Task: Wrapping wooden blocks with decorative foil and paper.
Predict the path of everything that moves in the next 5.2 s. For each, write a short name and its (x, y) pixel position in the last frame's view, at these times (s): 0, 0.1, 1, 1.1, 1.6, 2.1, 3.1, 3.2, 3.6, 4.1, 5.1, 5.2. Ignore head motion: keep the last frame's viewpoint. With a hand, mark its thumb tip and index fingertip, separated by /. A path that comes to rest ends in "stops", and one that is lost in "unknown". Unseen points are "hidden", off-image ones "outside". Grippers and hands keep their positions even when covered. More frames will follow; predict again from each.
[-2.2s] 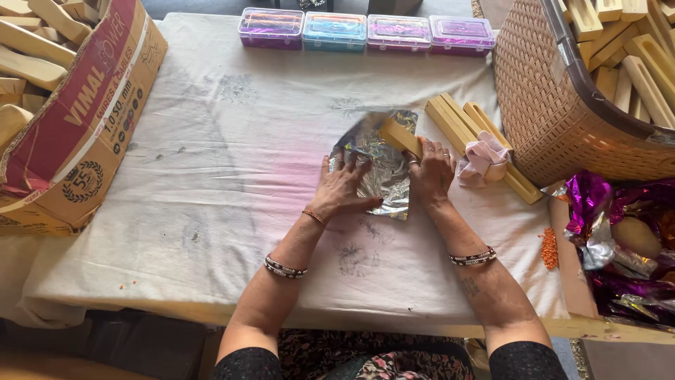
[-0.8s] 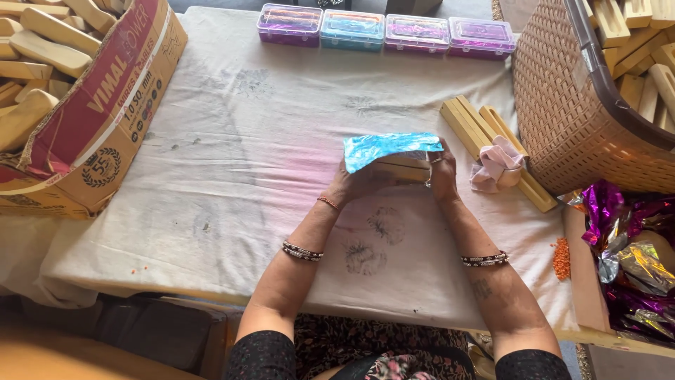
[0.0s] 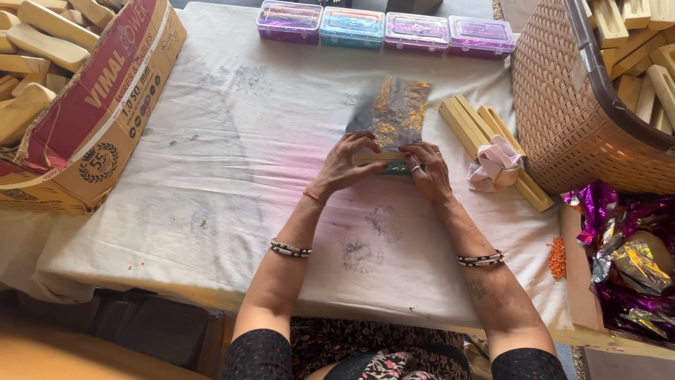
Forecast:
blue and silver foil sheet: (390, 121) (378, 124) (382, 144) (383, 144) (387, 157) (382, 146) (384, 143) (385, 143) (384, 145) (383, 153) (381, 157) (381, 159)
left hand: (385, 168)/(377, 150) (380, 183)/(375, 160) (365, 153)/(359, 154) (365, 154)/(361, 152) (365, 158)/(372, 162) (370, 169)/(373, 160) (361, 153)/(357, 152) (363, 154)/(362, 142) (358, 170)/(365, 152) (359, 157)/(358, 155) stops
right hand: (408, 155)/(402, 146) (403, 156)/(397, 148) (406, 161)/(408, 154) (407, 160)/(408, 155) (434, 140)/(437, 140) (383, 175)/(380, 156) (410, 152)/(412, 152) (413, 150)/(416, 154) (403, 161)/(408, 151) (406, 158)/(406, 157) stops

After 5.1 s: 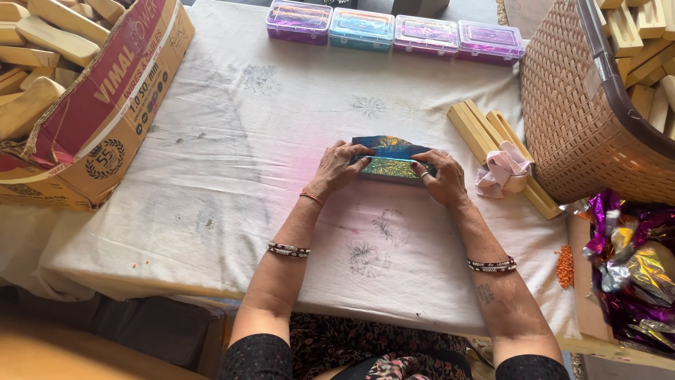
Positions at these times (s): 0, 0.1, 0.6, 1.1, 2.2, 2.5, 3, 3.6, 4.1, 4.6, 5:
left hand: (370, 160)/(372, 155) (368, 158)/(367, 157) (376, 172)/(373, 157) (371, 162)/(369, 157) (367, 165)/(364, 158) (370, 164)/(369, 149) (364, 174)/(366, 155) (371, 159)/(371, 149) (361, 173)/(371, 157) (366, 159)/(368, 151) (365, 156)/(370, 150)

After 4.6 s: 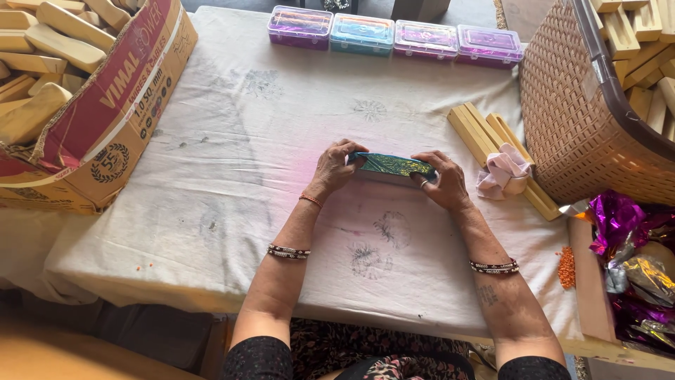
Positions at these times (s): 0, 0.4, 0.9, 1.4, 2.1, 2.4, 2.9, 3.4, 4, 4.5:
blue and silver foil sheet: (392, 165) (388, 162) (388, 162) (389, 161) (394, 163) (392, 163) (442, 125) (446, 131) (446, 131) (454, 136)
pale pink cloth: (504, 171) (504, 171) (504, 171) (504, 171) (504, 171) (504, 171) (504, 171) (504, 171) (504, 171) (540, 175)
left hand: (365, 161)/(367, 153) (365, 157)/(369, 152) (365, 167)/(368, 157) (366, 165)/(369, 155) (372, 164)/(384, 162) (373, 163)/(385, 162) (383, 172)/(388, 166) (381, 177)/(386, 171) stops
right hand: (412, 177)/(413, 156) (415, 171)/(411, 153) (417, 177)/(409, 157) (418, 175)/(409, 157) (417, 178)/(410, 159) (415, 178)/(407, 158) (458, 154)/(465, 136) (460, 160)/(468, 142) (463, 146)/(471, 144) (499, 171)/(504, 158)

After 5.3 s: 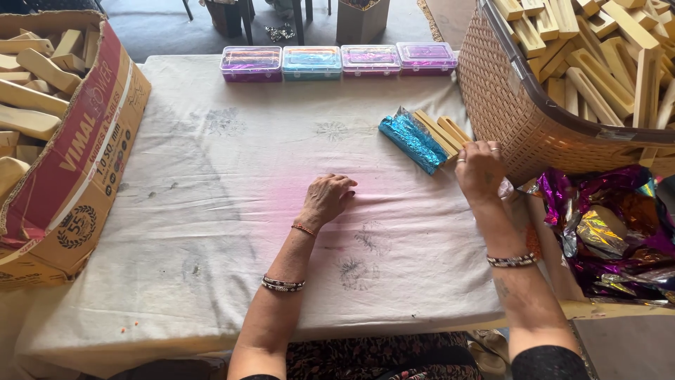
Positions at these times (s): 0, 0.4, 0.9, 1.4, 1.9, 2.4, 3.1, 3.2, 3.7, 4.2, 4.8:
pair of wooden blocks: (437, 134) (437, 134) (437, 134) (446, 132) (451, 121) (373, 181) (360, 178) stops
pair of slotted wooden blocks: (452, 133) (452, 133) (452, 133) (452, 133) (452, 133) (452, 133) (442, 129) (441, 129) (424, 175) (427, 200) (427, 200)
left hand: (353, 192)/(354, 186) (353, 193)/(355, 185) (353, 193)/(354, 186) (353, 193)/(354, 186) (353, 193)/(354, 183) (357, 196)/(354, 167) stops
right hand: (463, 147)/(467, 143) (462, 156)/(453, 142) (445, 164)/(449, 145) (453, 160)/(457, 147) (464, 145)/(472, 137) (388, 186)/(387, 170) (437, 144)/(449, 122) (440, 143)/(448, 127) (432, 194)/(438, 176) (424, 166)/(428, 154) (426, 153)/(430, 144)

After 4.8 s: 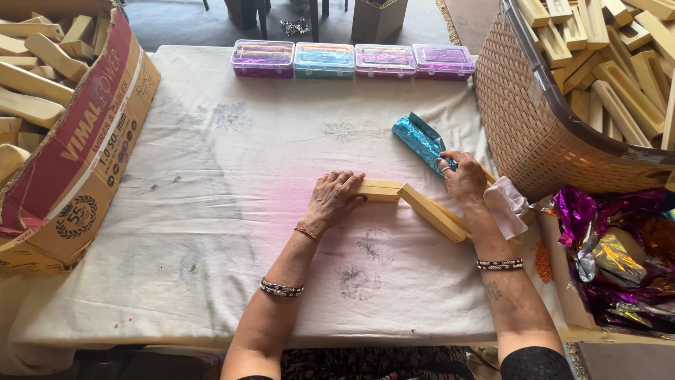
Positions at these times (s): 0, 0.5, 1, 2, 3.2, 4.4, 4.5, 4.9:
blue and silver foil sheet: (423, 144) (430, 143) (430, 141) (436, 137) (380, 193) (375, 172) stops
left hand: (364, 200)/(362, 173) (364, 201)/(363, 173) (365, 202)/(363, 173) (364, 202)/(362, 173) (353, 194)/(360, 170) (350, 174)/(346, 158) (354, 179)/(350, 157) (349, 171)/(346, 163)
right hand: (437, 162)/(442, 154) (454, 152)/(458, 149) (446, 160)/(448, 148) (448, 154)/(459, 148) (419, 200)/(408, 193) (405, 187)/(405, 163) (407, 186)/(405, 165) (408, 187)/(404, 170)

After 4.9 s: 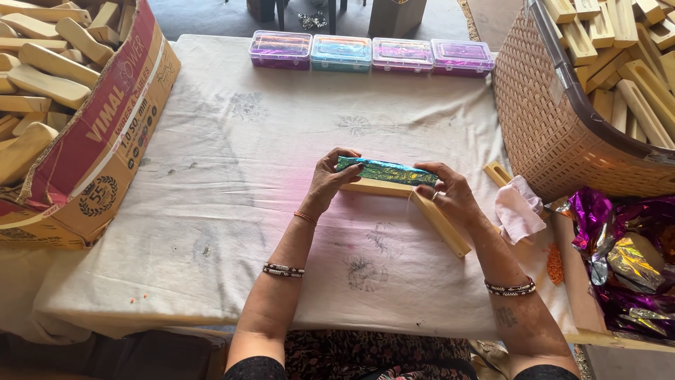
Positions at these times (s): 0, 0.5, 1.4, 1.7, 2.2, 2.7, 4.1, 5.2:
blue and silver foil sheet: (387, 172) (390, 164) (478, 111) (482, 117) stops
pair of wooden blocks: (376, 188) (376, 188) (376, 188) (376, 188) (376, 188) (372, 179) stops
pair of slotted wooden blocks: (443, 223) (443, 223) (443, 223) (443, 223) (443, 223) (433, 210) (458, 169) (458, 169)
left hand: (360, 166)/(358, 158) (354, 156)/(348, 143) (354, 167)/(350, 149) (355, 168)/(354, 153) (360, 167)/(356, 154) (367, 191)/(365, 168) (367, 185)/(368, 163) (393, 193)/(391, 182)
right hand: (419, 184)/(416, 167) (426, 175)/(419, 164) (497, 125)/(491, 131) (501, 130)/(491, 135) (499, 133)/(492, 137) (429, 220)/(438, 188) (390, 182)/(391, 162) (365, 208)/(366, 192)

